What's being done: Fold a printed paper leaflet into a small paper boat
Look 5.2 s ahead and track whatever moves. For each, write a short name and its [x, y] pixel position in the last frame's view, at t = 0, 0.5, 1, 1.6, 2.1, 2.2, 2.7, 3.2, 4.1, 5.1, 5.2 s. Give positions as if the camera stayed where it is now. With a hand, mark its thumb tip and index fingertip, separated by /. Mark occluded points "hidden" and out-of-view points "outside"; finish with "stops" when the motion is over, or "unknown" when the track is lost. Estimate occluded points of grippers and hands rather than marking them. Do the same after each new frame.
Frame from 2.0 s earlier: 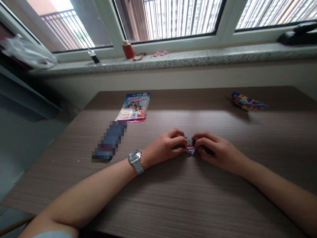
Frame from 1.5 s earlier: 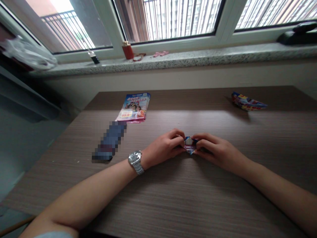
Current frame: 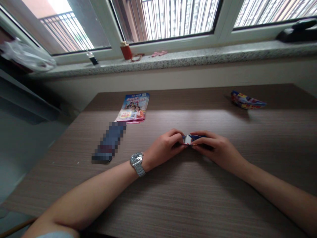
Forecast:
small folded leaflet boat: [189, 140] [190, 142] [189, 143] [190, 143] [187, 142] [187, 141] [186, 137] stops
left hand: [186, 147]/[183, 146] [188, 151]/[185, 148] [187, 149]/[186, 142] [187, 146]/[186, 143] [182, 140]/[183, 140] [182, 139]/[183, 139] [185, 144]/[187, 139] [187, 152]/[190, 138] [183, 153]/[188, 138] stops
right hand: [196, 147]/[192, 147] [195, 148]/[192, 148] [195, 149]/[195, 147] [195, 146]/[196, 143] [193, 150]/[186, 138] [192, 152]/[185, 137] [192, 154]/[185, 135] [191, 154]/[186, 134] [199, 155]/[194, 133] [198, 156]/[191, 136] [197, 156]/[189, 139]

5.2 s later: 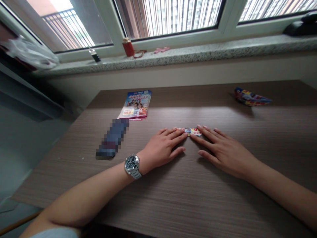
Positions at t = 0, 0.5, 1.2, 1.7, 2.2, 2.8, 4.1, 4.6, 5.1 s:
small folded leaflet boat: [189, 132] [189, 132] [189, 132] [189, 131] [189, 131] [190, 132] [191, 141] [192, 140] [192, 143]
left hand: [185, 149]/[190, 135] [184, 146]/[186, 135] [186, 151]/[190, 135] [188, 155]/[192, 135] [188, 153]/[194, 135] [188, 148]/[193, 137] [187, 142]/[191, 136] [191, 148]/[193, 137] [189, 144]/[190, 140]
right hand: [199, 153]/[192, 135] [199, 151]/[192, 136] [199, 152]/[192, 135] [196, 153]/[190, 132] [198, 151]/[192, 132] [200, 147]/[192, 132] [201, 142]/[198, 144] [201, 140]/[196, 140] [200, 143]/[196, 140]

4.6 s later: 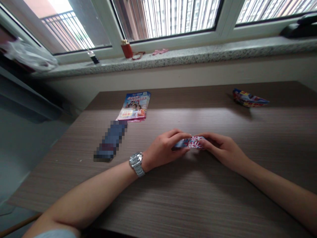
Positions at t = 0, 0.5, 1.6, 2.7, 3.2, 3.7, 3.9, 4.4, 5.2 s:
small folded leaflet boat: [191, 142] [191, 145] [191, 138] [191, 132] [197, 136] [198, 138] [199, 138] [198, 136] [198, 141]
left hand: [189, 149]/[191, 138] [187, 146]/[188, 142] [186, 145]/[187, 136] [187, 141]/[188, 130] [194, 148]/[196, 137] [195, 150]/[197, 141] [194, 150]/[197, 140] [195, 150]/[196, 138] [193, 153]/[197, 139]
right hand: [200, 142]/[195, 141] [198, 145]/[194, 142] [199, 144]/[198, 137] [203, 137]/[205, 127] [198, 143]/[198, 140] [199, 145]/[197, 143] [200, 145]/[198, 144] [196, 146]/[200, 135] [195, 152]/[196, 144]

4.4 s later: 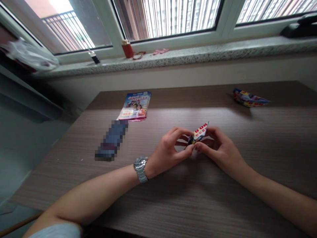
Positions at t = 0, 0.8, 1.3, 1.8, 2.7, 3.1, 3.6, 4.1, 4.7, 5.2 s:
left hand: [195, 149]/[196, 137] [193, 152]/[197, 138] [193, 152]/[195, 135] [193, 154]/[196, 135] [190, 152]/[194, 134] [190, 150]/[194, 134] [184, 147]/[196, 142] [183, 143]/[188, 133] [181, 140]/[184, 131] [184, 138]/[185, 133]
right hand: [196, 145]/[200, 134] [196, 151]/[196, 144] [194, 149]/[194, 144] [194, 151]/[192, 146] [196, 151]/[192, 143] [196, 149]/[194, 142] [203, 144]/[202, 134] [205, 144]/[203, 137] [206, 142]/[205, 135] [211, 140]/[206, 133]

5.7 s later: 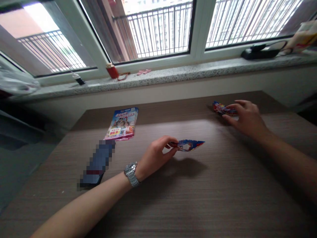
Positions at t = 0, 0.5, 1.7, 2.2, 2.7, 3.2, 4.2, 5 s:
small folded leaflet boat: [187, 145] [188, 144] [179, 157] [172, 146] [174, 148] [174, 153] [177, 156] [170, 169]
larger colorful paper boat: [224, 110] [222, 113] [199, 148] [196, 153] [196, 153] [197, 156] [188, 160] [188, 160]
left hand: [177, 150]/[178, 144] [180, 149]/[180, 142] [167, 165]/[167, 158] [163, 153]/[161, 147] [165, 154]/[163, 148] [167, 159]/[168, 152] [176, 167]/[178, 161] [172, 160]/[172, 155]
right hand: [224, 115]/[227, 109] [222, 117]/[226, 116] [206, 156]/[202, 155] [205, 159]/[202, 159] [204, 161]/[201, 161] [204, 162]/[202, 162] [199, 168]/[200, 168] [200, 170]/[196, 152]

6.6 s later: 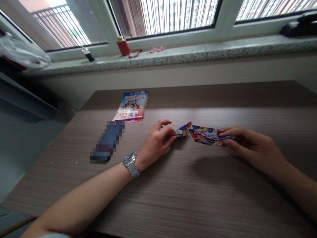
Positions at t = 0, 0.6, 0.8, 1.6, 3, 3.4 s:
small folded leaflet boat: [182, 131] [192, 132] [194, 139] [196, 142] [195, 146] [195, 145]
larger colorful paper boat: [208, 136] [199, 146] [198, 150] [197, 153] [200, 153] [200, 152]
left hand: [175, 138]/[175, 135] [181, 141]/[181, 134] [184, 143]/[185, 137] [188, 147]/[189, 139] [185, 153]/[192, 145] [185, 151]/[194, 139]
right hand: [225, 142]/[221, 137] [213, 150]/[208, 145] [211, 152]/[208, 144] [210, 153]/[209, 141] [210, 153]/[205, 149] [210, 153]/[206, 149]

